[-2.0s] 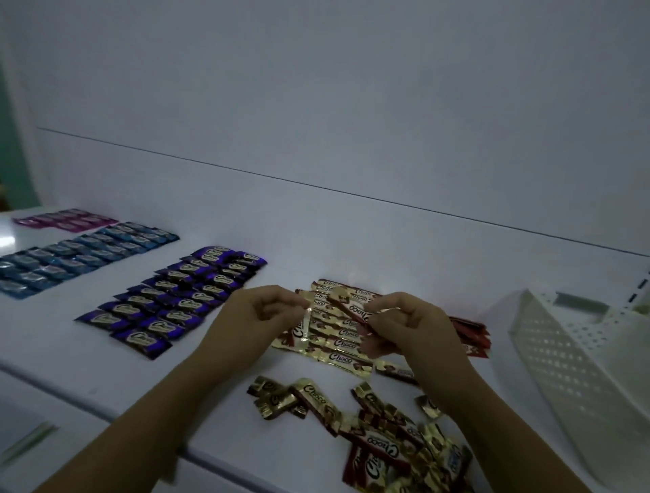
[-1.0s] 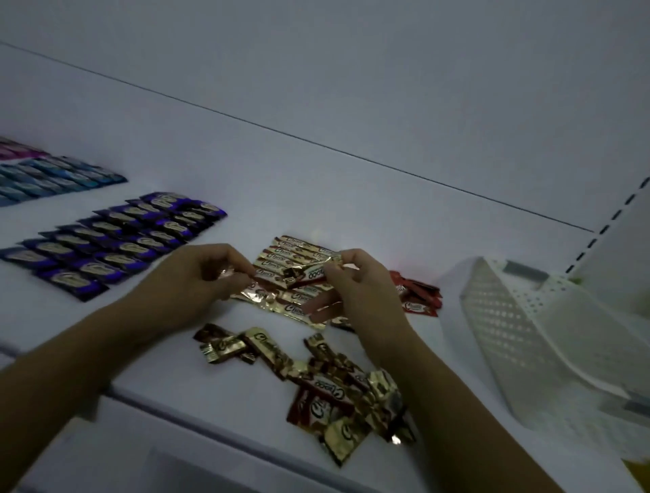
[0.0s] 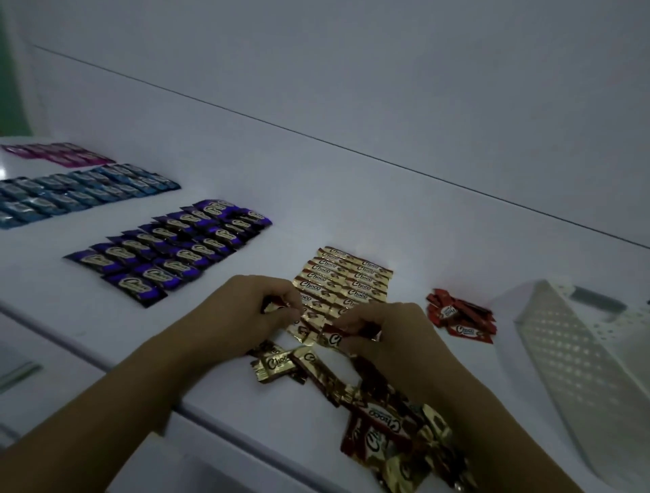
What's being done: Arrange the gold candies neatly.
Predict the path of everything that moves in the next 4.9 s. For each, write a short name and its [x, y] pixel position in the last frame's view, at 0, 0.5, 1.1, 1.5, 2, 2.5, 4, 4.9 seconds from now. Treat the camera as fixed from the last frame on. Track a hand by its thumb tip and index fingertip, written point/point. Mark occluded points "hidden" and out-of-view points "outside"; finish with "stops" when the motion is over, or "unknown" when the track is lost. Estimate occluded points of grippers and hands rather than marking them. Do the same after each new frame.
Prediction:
gold Choco candy: [290, 323] [296, 330] [302, 336] [309, 330] hidden hidden hidden hidden
gold Choco candy: [340, 338] [340, 350] [343, 348] [352, 345] hidden hidden hidden hidden
gold Choco candy: [320, 373] [320, 373] [320, 373] [320, 373] [320, 373] [288, 365] [275, 321] [280, 313]
gold Choco candy: hidden hidden hidden hidden hidden [348, 388] [321, 316] [329, 354]
left hand: [301, 310]/[305, 314] [306, 323]/[309, 320] [294, 333]/[303, 329] [300, 331]/[310, 324] [292, 395]/[303, 343] [280, 374]/[281, 357] [261, 299]/[264, 292] [262, 301]/[263, 297]
right hand: [339, 339]/[329, 320] [329, 343]/[333, 330] [329, 350]/[321, 341] [332, 345]/[326, 338] [307, 389]/[314, 353] [339, 398]/[331, 370] [321, 326]/[316, 317] [333, 349]/[325, 340]

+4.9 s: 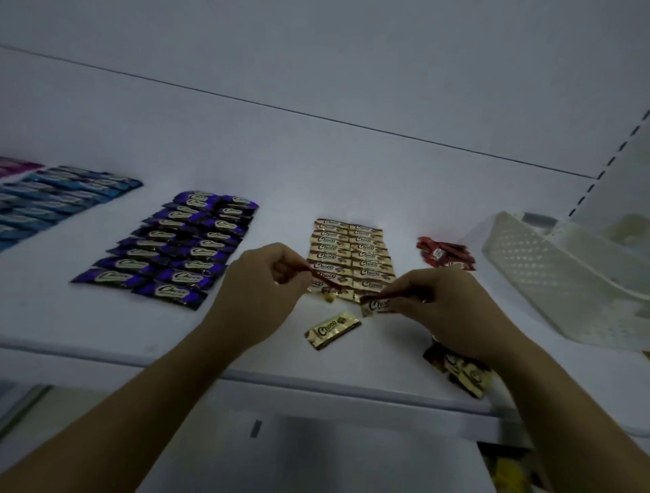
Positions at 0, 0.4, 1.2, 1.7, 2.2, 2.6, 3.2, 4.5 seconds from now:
gold Choco candy: [321, 282] [319, 298] [325, 304] [329, 308] hidden hidden hidden hidden
gold Choco candy: [384, 303] [383, 321] [375, 317] [369, 315] hidden hidden hidden hidden
gold Choco candy: [332, 329] [332, 329] [332, 329] [332, 329] [368, 335] [380, 327] [334, 296] [328, 325]
gold Choco candy: hidden hidden hidden hidden hidden [438, 322] [399, 295] [376, 366]
left hand: [311, 274]/[311, 270] [312, 289]/[314, 276] [342, 314]/[342, 313] [343, 311]/[345, 291] [378, 333]/[391, 313] [378, 319]/[405, 297] [339, 300]/[351, 283] [329, 314]/[331, 306]
right hand: [386, 299]/[377, 293] [377, 323]/[374, 308] [369, 329]/[364, 316] [371, 327]/[364, 310] [462, 355]/[451, 328] [460, 330]/[453, 327] [414, 307]/[409, 294] [386, 366]/[366, 356]

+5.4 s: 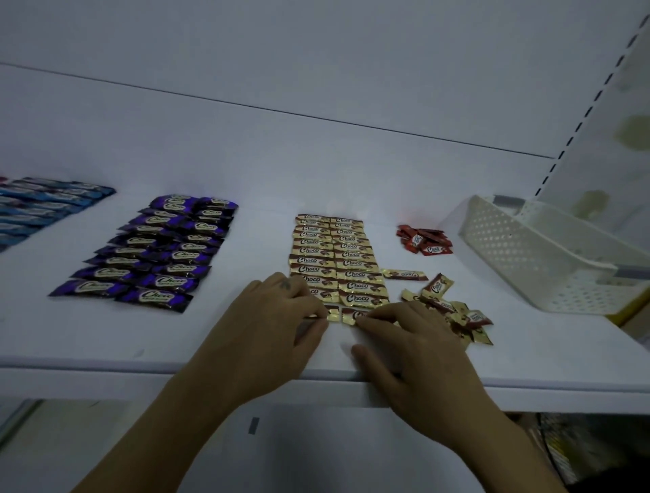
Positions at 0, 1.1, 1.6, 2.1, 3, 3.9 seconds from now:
gold Choco candy: [404, 274] [404, 274] [420, 265] [373, 263] [327, 203] [315, 214]
gold Choco candy: [437, 287] [437, 287] [445, 281] [442, 267] [382, 210] [345, 214]
left hand: [327, 322]/[324, 320] [407, 270]/[411, 255] [422, 266]/[418, 261] [388, 264]/[379, 245] [321, 211]/[317, 198] [310, 200]/[299, 200]
right hand: [358, 344]/[358, 326] [446, 286]/[429, 265] [442, 281]/[437, 277] [443, 267]/[440, 257] [396, 213]/[398, 207] [359, 202]/[362, 203]

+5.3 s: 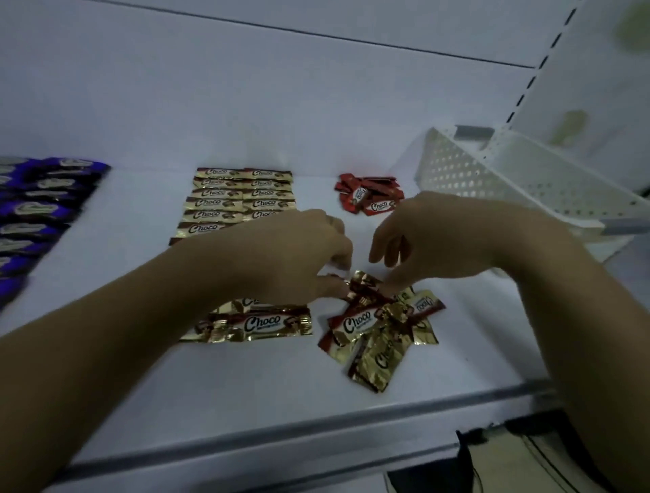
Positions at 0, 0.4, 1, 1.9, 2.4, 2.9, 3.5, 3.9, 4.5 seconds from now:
gold Choco candy: [343, 288] [359, 269] [249, 154] [210, 169] [210, 174] [224, 178] [232, 183] hidden hidden
gold Choco candy: [370, 284] [364, 249] [295, 149] [270, 173] [266, 181] [264, 179] [261, 185] hidden hidden
gold Choco candy: [418, 306] [418, 306] [418, 306] [418, 306] [418, 306] [418, 306] [418, 306] [418, 306] [401, 302]
left hand: [351, 282]/[347, 266] [347, 271]/[339, 258] [243, 149]/[240, 149] [209, 167]/[205, 155] [219, 172]/[206, 157] [216, 164]/[211, 149] [225, 182]/[237, 175] [300, 210]/[298, 202] [370, 336]/[378, 302]
right hand: [371, 290]/[362, 263] [360, 259]/[372, 255] [307, 137]/[308, 145] [284, 164]/[297, 184] [286, 177]/[299, 188] [272, 164]/[285, 172] [270, 177]/[257, 177] [317, 208]/[307, 204] [404, 327]/[380, 300]

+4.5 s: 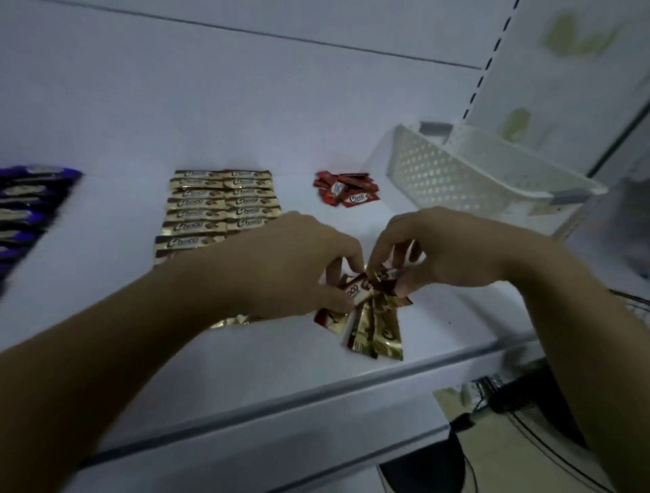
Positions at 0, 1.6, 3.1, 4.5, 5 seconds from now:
gold Choco candy: [354, 291] [204, 182] hidden hidden hidden
gold Choco candy: [386, 276] [240, 176] hidden hidden hidden
gold Choco candy: [331, 318] [331, 318] [333, 269] [240, 153] [196, 133]
gold Choco candy: hidden hidden [364, 263] hidden [256, 138]
left hand: [361, 305]/[365, 275] [208, 175]/[214, 174] [347, 282]/[344, 262] [238, 159]/[235, 171] [190, 144]/[192, 152]
right hand: [391, 297]/[367, 274] [241, 169]/[241, 166] [358, 267]/[353, 253] [299, 187]/[301, 176] [266, 132]/[265, 145]

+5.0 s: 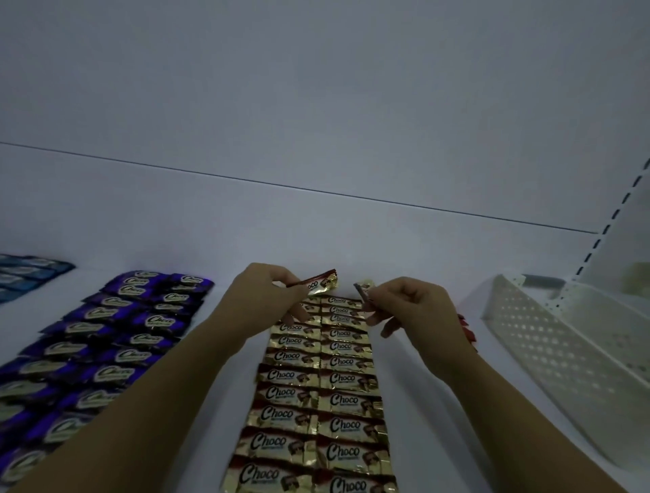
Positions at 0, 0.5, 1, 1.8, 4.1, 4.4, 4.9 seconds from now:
gold Choco candy: [316, 284] [310, 295] [301, 312] [297, 325] hidden hidden hidden
gold Choco candy: [365, 293] [364, 305] [364, 310] [347, 324] hidden hidden hidden
gold Choco candy: hidden hidden hidden hidden outside [422, 384] [390, 312]
gold Choco candy: hidden hidden hidden hidden outside [438, 432] [432, 429]
left hand: [306, 287]/[306, 293] [305, 291]/[300, 303] [294, 303]/[298, 304] [297, 312]/[294, 308] [462, 474]/[475, 461] [414, 349]/[412, 354] [378, 301]/[375, 299]
right hand: [374, 288]/[369, 296] [373, 306]/[368, 311] [372, 308]/[368, 305] [353, 312]/[356, 313] [461, 419]/[439, 401] [443, 403]/[423, 383] [385, 316]/[388, 329]

